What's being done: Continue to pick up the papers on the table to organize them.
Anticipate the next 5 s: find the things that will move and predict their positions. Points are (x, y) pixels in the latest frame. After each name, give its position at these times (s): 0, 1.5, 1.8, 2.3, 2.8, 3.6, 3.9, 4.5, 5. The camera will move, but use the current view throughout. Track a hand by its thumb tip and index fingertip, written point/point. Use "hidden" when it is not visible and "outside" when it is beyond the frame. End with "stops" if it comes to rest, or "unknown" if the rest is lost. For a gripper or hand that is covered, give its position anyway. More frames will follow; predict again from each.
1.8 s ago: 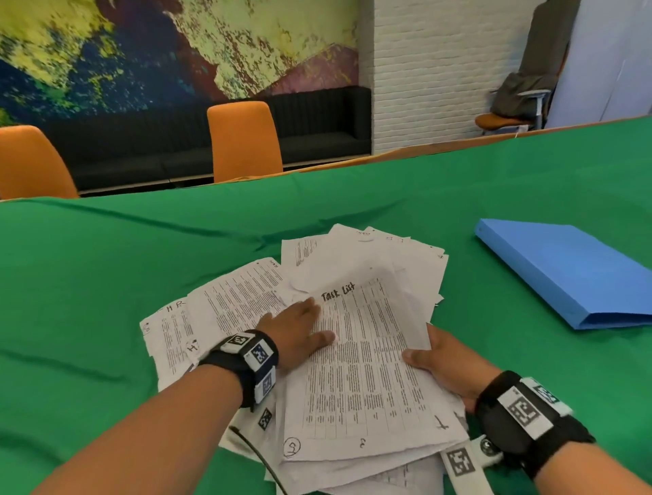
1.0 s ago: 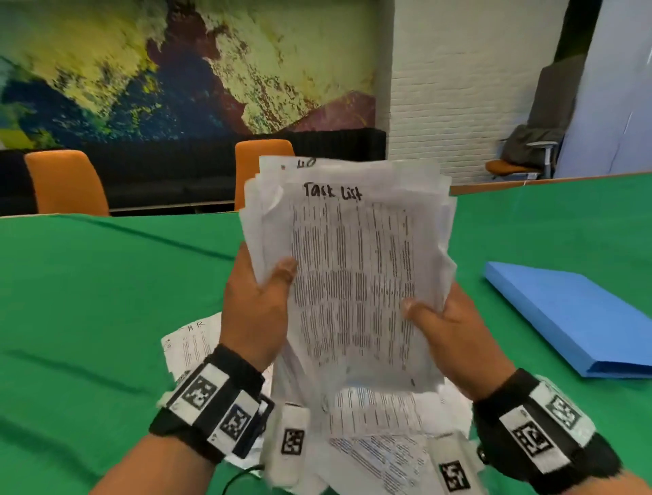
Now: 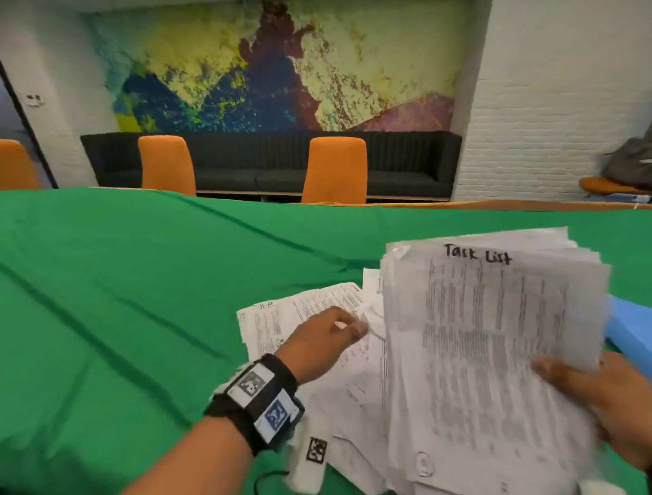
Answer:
thick stack of papers: (491, 362) (460, 417) (506, 430) (491, 431) (493, 429) (496, 434) (494, 435) hidden hidden
printed sheets marked Admin: (321, 316) (269, 217) (409, 367) (487, 423) (489, 428) (493, 428) (491, 424) hidden hidden
letter sheets marked HR: hidden hidden (319, 324) (319, 324) (348, 338) (209, 387) (222, 319) hidden hidden
bundle of printed table sheets: hidden hidden hidden hidden hidden (274, 423) (222, 410) stops
printed table sheet: hidden hidden hidden hidden hidden (315, 321) (335, 337) stops
left hand: (365, 323)/(357, 323) (228, 242)/(247, 209) (360, 382)/(375, 337) (347, 341)/(326, 326) (336, 324)/(336, 320) (180, 332)/(176, 339) (181, 291)/(197, 276) unknown
right hand: (529, 366)/(526, 365) (500, 427)/(487, 413) (520, 374)/(488, 395) (548, 434)/(537, 427) (557, 447)/(542, 439) (538, 446)/(540, 441) (554, 450)/(541, 442) unknown

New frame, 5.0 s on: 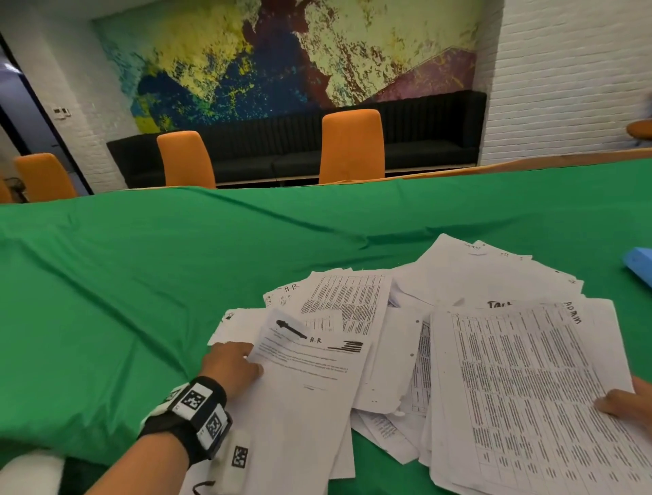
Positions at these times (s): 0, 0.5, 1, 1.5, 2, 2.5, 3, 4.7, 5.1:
thick stack of papers: hidden hidden (544, 405) (524, 414) (511, 403) (520, 413) (520, 413) hidden hidden
letter sheets marked HR: hidden hidden (359, 291) (503, 378) (502, 368) (501, 367) (504, 382) hidden hidden

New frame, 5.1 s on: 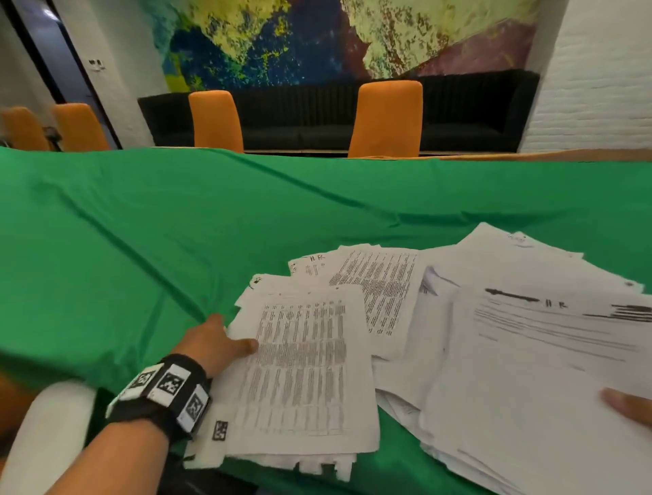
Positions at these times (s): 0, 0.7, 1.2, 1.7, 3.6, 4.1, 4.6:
thick stack of papers: hidden hidden hidden (551, 403) (552, 301) hidden hidden
bundle of printed table sheets: hidden hidden hidden (395, 359) (543, 319) hidden hidden

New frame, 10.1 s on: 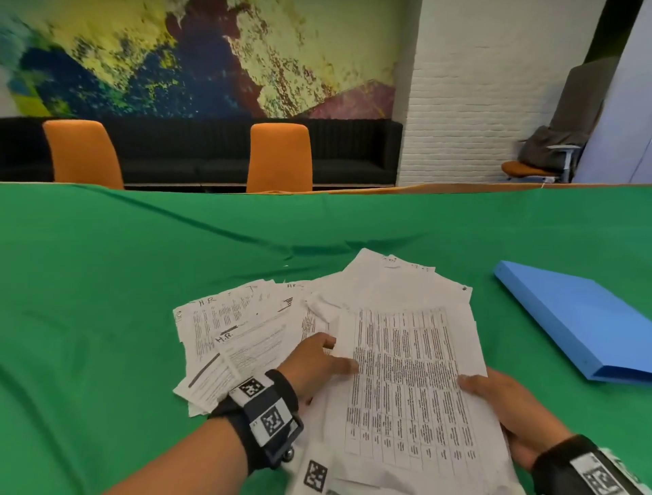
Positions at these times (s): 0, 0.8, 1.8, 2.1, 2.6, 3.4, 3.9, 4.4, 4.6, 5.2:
thick stack of papers: (407, 403) (433, 395) (417, 423) (390, 405) (392, 427) (389, 411) (389, 405) (435, 452) (438, 451) (390, 425)
printed table sheet: (407, 388) (434, 380) (407, 407) hidden hidden hidden hidden hidden hidden hidden
printed form sheets marked HR: (244, 357) (271, 388) (286, 310) (366, 401) (388, 424) (395, 420) (393, 409) (445, 469) (460, 475) hidden
table sheet with large HR mark: hidden hidden hidden hidden hidden (257, 284) (217, 229) (352, 399) (370, 410) (381, 426)
short letter marked HR: hidden hidden hidden hidden (292, 393) (329, 326) (314, 347) (317, 326) (310, 344) (309, 356)
left hand: (362, 360)/(347, 351) (242, 335)/(214, 355) (232, 237)/(252, 226) (344, 317)/(331, 303) (283, 378)/(287, 343) (224, 230)/(234, 244) (154, 204)/(192, 183) (278, 399)/(291, 389) (337, 427)/(345, 417) (300, 365)/(285, 345)
right hand: (459, 388)/(444, 386) (466, 416)/(460, 395) (420, 380)/(411, 367) (461, 339)/(422, 349) (438, 399)/(416, 375) (432, 391)/(423, 377) (437, 388)/(423, 378) (438, 370)/(425, 384) (445, 349)/(419, 362) (433, 381)/(419, 376)

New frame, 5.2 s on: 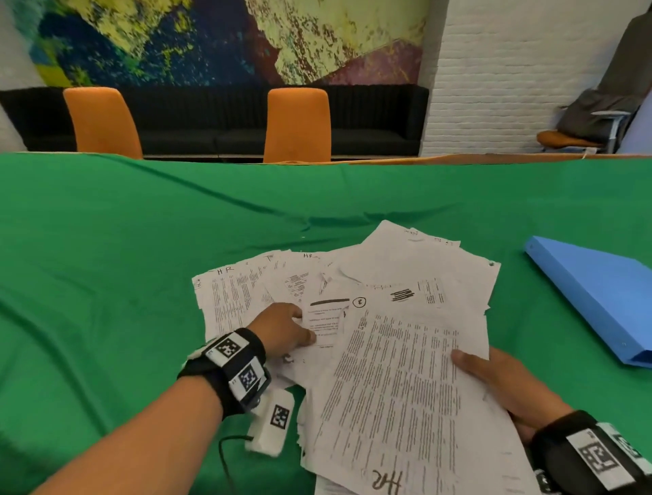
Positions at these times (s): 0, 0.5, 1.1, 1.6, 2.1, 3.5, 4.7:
thick stack of papers: (407, 398) (408, 394) (406, 386) (405, 388) (399, 378) (409, 354) (394, 283)
short letter marked HR: (326, 327) (290, 327) (295, 258) (397, 376) (396, 358) (414, 250) hidden
printed table sheet: hidden hidden (238, 210) (283, 254) (313, 284) (397, 349) (393, 293)
left hand: (317, 335)/(302, 315) (249, 268)/(246, 278) (266, 180)/(270, 158) (334, 301)/(339, 288) (294, 261)/(292, 259) (390, 378)/(400, 384) (356, 270)/(316, 219)
right hand: (454, 357)/(439, 352) (454, 359)/(441, 361) (457, 356)/(443, 357) (461, 333)/(445, 345) (442, 375)/(434, 353) (455, 356)/(442, 326) (432, 292)/(441, 257)

